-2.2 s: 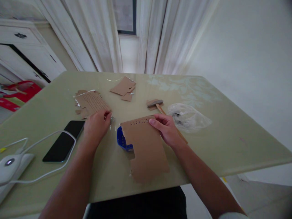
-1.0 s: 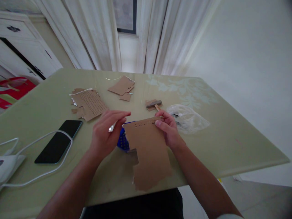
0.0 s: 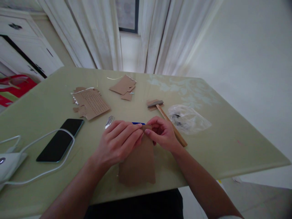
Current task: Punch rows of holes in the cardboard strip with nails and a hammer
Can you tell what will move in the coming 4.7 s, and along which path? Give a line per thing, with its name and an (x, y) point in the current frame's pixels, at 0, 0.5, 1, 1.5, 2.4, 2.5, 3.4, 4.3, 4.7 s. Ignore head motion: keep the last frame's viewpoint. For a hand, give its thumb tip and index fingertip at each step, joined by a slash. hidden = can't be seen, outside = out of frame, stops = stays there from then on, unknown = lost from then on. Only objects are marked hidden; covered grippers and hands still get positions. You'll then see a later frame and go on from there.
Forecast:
perforated cardboard strip: (138, 157) (138, 156) (141, 149) (145, 151) (145, 169) (145, 169) (143, 158) (145, 145) (146, 141)
left hand: (141, 134)/(144, 135) (135, 133)/(140, 134) (103, 115)/(101, 120) (119, 114)/(121, 114) (142, 135)/(142, 135) (142, 136)/(143, 135) (140, 135)/(146, 133) (103, 114)/(100, 117) (108, 117)/(105, 121)
right hand: (144, 131)/(148, 129) (145, 130)/(149, 127) (150, 123)/(153, 122) (154, 121)/(156, 118) (150, 130)/(148, 126) (148, 131)/(146, 127) (146, 130)/(144, 124) (153, 117)/(153, 113) (154, 116)/(154, 111)

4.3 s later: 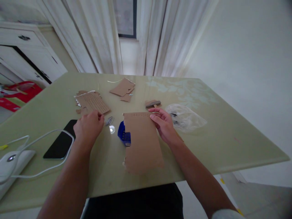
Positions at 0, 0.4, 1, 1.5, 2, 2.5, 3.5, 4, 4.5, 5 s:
perforated cardboard strip: (142, 141) (143, 138) (144, 138) (144, 141) (142, 142) (137, 142) (143, 149) (142, 149) stops
left hand: (103, 114)/(101, 118) (108, 118)/(105, 122) (115, 118)/(113, 119) (114, 118)/(111, 119) (115, 117)/(113, 116) (126, 121)/(127, 115) (128, 124)/(130, 120) (112, 122)/(109, 125) (113, 124)/(110, 127) (116, 126)/(116, 129)
right hand: (149, 115)/(150, 111) (150, 114)/(150, 111) (149, 115)/(150, 111) (149, 115)/(150, 112) (148, 115)/(150, 114) (146, 117)/(148, 115) (141, 121)/(143, 120) stops

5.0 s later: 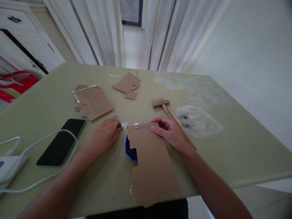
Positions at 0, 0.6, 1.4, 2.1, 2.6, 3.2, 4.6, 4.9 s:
small metal nail: hidden (128, 124) (127, 124) (134, 127) (136, 128) stops
left hand: (120, 127)/(119, 130) (127, 121)/(127, 122) (126, 121)/(125, 121) (131, 126)/(132, 126) (133, 128)/(135, 128) (133, 128)/(135, 129) (135, 130)/(137, 131) (136, 130)/(139, 130)
right hand: (151, 127)/(151, 124) (151, 125)/(153, 124) (150, 126)/(152, 126) (150, 125)/(152, 126) (150, 126)/(152, 125) (150, 126)/(152, 125) (167, 114)/(170, 112) (170, 117)/(170, 116)

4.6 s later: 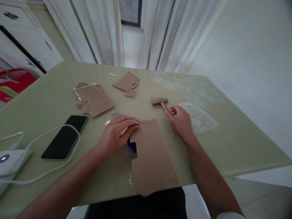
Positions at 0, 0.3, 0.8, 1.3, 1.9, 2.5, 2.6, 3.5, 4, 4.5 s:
wooden-handled hammer: (169, 113) (168, 111) (170, 112) (160, 122) (166, 118) (157, 127) (161, 122) (167, 117) (168, 119) (165, 121)
left hand: (136, 125)/(138, 126) (137, 125)/(140, 125) (138, 124)/(141, 125) (137, 124)/(141, 125) (138, 126)/(140, 125) (142, 133)/(139, 123) (143, 133)/(139, 122) (122, 110)/(122, 108) (117, 118)/(115, 121) (119, 116)/(119, 118)
right hand: (166, 111)/(168, 110) (168, 114)/(168, 114) (174, 114)/(175, 122) (166, 126)/(170, 131) (171, 123)/(172, 129) (163, 129)/(166, 134) (164, 127)/(167, 133) (162, 106)/(158, 111) (163, 110)/(159, 113) (160, 111)/(157, 115)

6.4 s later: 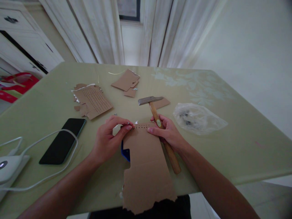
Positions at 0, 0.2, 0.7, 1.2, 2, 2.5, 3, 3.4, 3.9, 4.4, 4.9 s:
wooden-handled hammer: (160, 124) (160, 124) (159, 125) (159, 125) (165, 117) (166, 121) (164, 123) (161, 123) (157, 130) (161, 117) (162, 122)
left hand: (129, 125)/(131, 127) (129, 125)/(131, 126) (129, 125)/(131, 127) (130, 126)/(132, 128) (134, 126)/(136, 126) (135, 126)/(137, 125) (135, 127)/(136, 127) (138, 134)/(138, 127) (138, 134)/(138, 126) (139, 133)/(140, 122) (139, 138)/(140, 126)
right hand: (146, 129)/(151, 121) (146, 129)/(151, 121) (146, 129)/(151, 121) (146, 129)/(151, 122) (164, 125)/(169, 129) (164, 131)/(173, 136) (163, 132)/(169, 137) (161, 133)/(168, 138) (158, 137)/(163, 140) (158, 123)/(163, 129) (153, 119)/(156, 118)

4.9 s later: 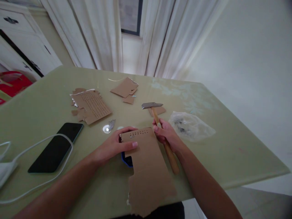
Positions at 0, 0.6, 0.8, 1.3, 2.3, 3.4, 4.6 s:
perforated cardboard strip: (147, 168) (144, 168) (149, 169) (149, 169) (148, 171) (139, 178) (139, 180)
wooden-handled hammer: (160, 128) (158, 130) (158, 129) (159, 130) (158, 131) (153, 133) (153, 133)
left hand: (139, 144)/(138, 132) (142, 142)/(141, 139) (143, 142)/(142, 136) (107, 122)/(104, 123) (107, 124)/(104, 124) (130, 135)/(129, 136) (132, 137)/(132, 138)
right hand: (152, 126)/(154, 125) (147, 135)/(150, 128) (148, 130)/(151, 127) (152, 124)/(153, 127) (147, 133)/(150, 127) (140, 141)/(145, 132) (140, 143)/(146, 132)

